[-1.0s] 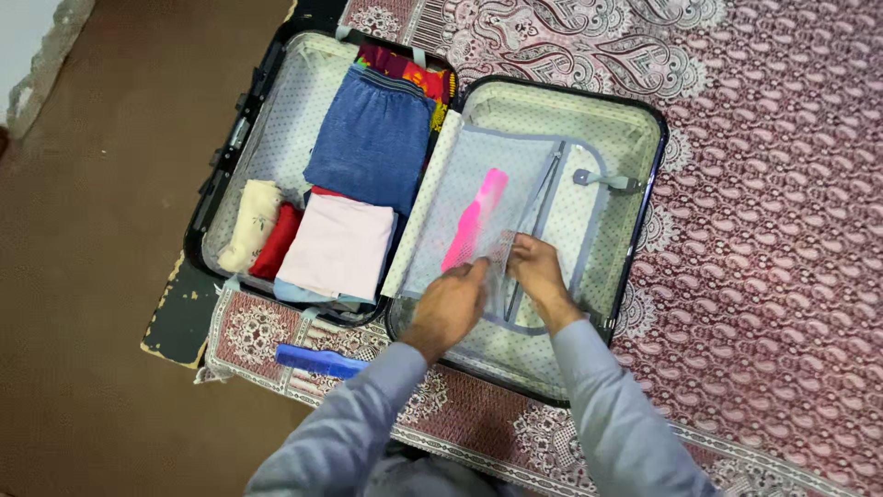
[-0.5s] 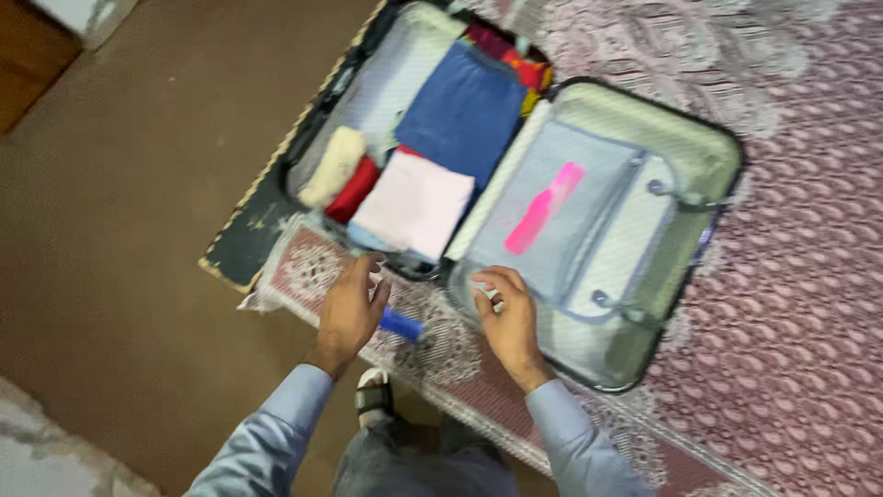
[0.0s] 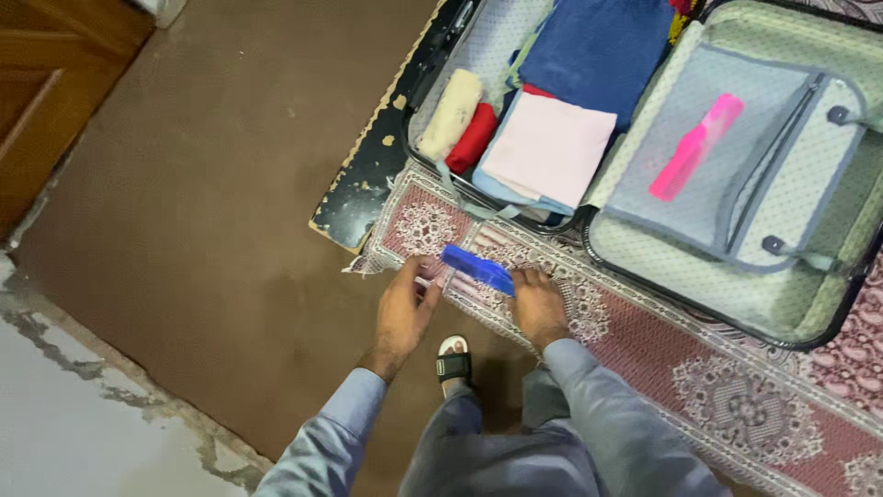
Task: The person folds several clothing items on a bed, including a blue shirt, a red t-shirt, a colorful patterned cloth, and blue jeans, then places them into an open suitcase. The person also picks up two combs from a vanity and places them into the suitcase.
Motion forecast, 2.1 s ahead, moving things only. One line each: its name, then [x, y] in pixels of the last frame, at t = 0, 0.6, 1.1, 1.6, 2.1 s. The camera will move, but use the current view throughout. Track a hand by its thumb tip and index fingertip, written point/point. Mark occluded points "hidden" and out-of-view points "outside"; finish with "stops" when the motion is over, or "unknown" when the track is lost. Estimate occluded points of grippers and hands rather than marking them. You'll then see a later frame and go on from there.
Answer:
blue comb: [480, 271] [571, 258] [781, 244] [768, 211] [661, 173]
left hand: [441, 281]/[430, 258] [509, 272]/[507, 263] [697, 253]/[739, 242] [717, 211]/[720, 206] [720, 212]/[726, 202]
right hand: [508, 301]/[513, 273] [583, 301]/[591, 290] [762, 283]/[777, 274] [756, 252]/[770, 240] [667, 223]/[663, 221]

